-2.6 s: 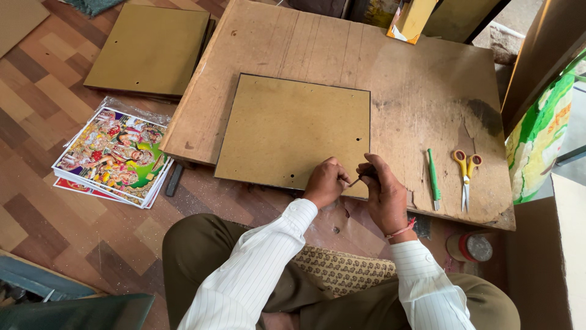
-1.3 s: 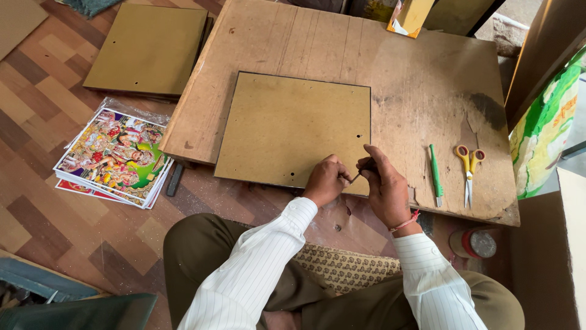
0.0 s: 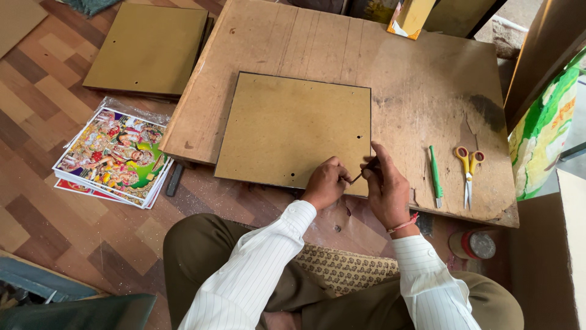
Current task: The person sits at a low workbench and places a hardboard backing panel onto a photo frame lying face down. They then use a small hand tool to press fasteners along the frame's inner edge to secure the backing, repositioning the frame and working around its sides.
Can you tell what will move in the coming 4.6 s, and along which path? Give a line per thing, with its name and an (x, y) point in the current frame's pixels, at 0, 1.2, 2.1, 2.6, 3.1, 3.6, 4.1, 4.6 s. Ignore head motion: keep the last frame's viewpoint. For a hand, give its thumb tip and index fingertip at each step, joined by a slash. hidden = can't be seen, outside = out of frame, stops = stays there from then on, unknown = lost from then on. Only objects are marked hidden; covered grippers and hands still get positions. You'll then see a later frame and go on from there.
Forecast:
left hand: (346, 183)/(348, 182) (348, 182)/(349, 182) (346, 181)/(350, 181) (347, 181)/(353, 181) (348, 182)/(353, 183) (349, 178)/(355, 181) (368, 175)/(365, 176) (364, 176)/(366, 174)
right hand: (366, 169)/(374, 144) (363, 174)/(366, 151) (367, 171)/(361, 148) (362, 170)/(374, 157) (365, 171)/(372, 160) (364, 177)/(364, 154) (369, 168)/(373, 138) (367, 164)/(371, 148)

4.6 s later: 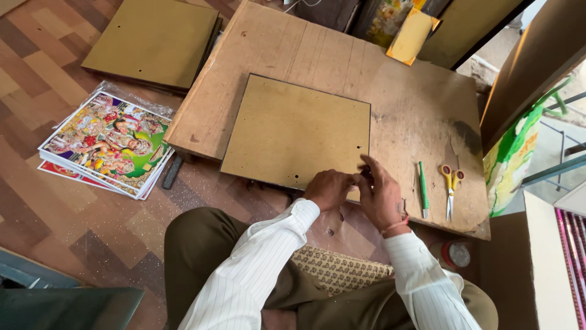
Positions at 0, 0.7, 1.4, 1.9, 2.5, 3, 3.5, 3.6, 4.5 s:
black-handled screwdriver: (365, 178) (365, 177) (369, 177) (366, 177) (366, 177) (368, 178) (412, 193) (390, 206) (313, 277)
left hand: (353, 187)/(355, 185) (358, 188)/(355, 187) (359, 188)/(356, 185) (359, 190)/(353, 186) (359, 190)/(353, 188) (358, 189)/(356, 185) (337, 201)/(342, 190) (335, 197)/(342, 192) (292, 189)/(303, 183)
right hand: (359, 175)/(364, 160) (363, 176)/(364, 169) (361, 173)/(367, 170) (363, 177)/(365, 172) (365, 173)/(363, 166) (361, 172)/(368, 170) (398, 188)/(405, 181) (378, 212)/(377, 202) (320, 210)/(318, 201)

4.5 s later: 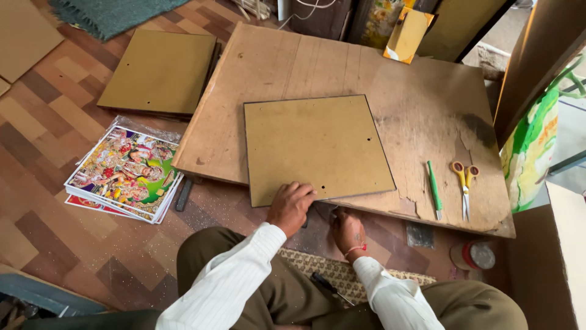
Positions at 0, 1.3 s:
left hand: (303, 199)/(313, 193) (270, 201)/(263, 203)

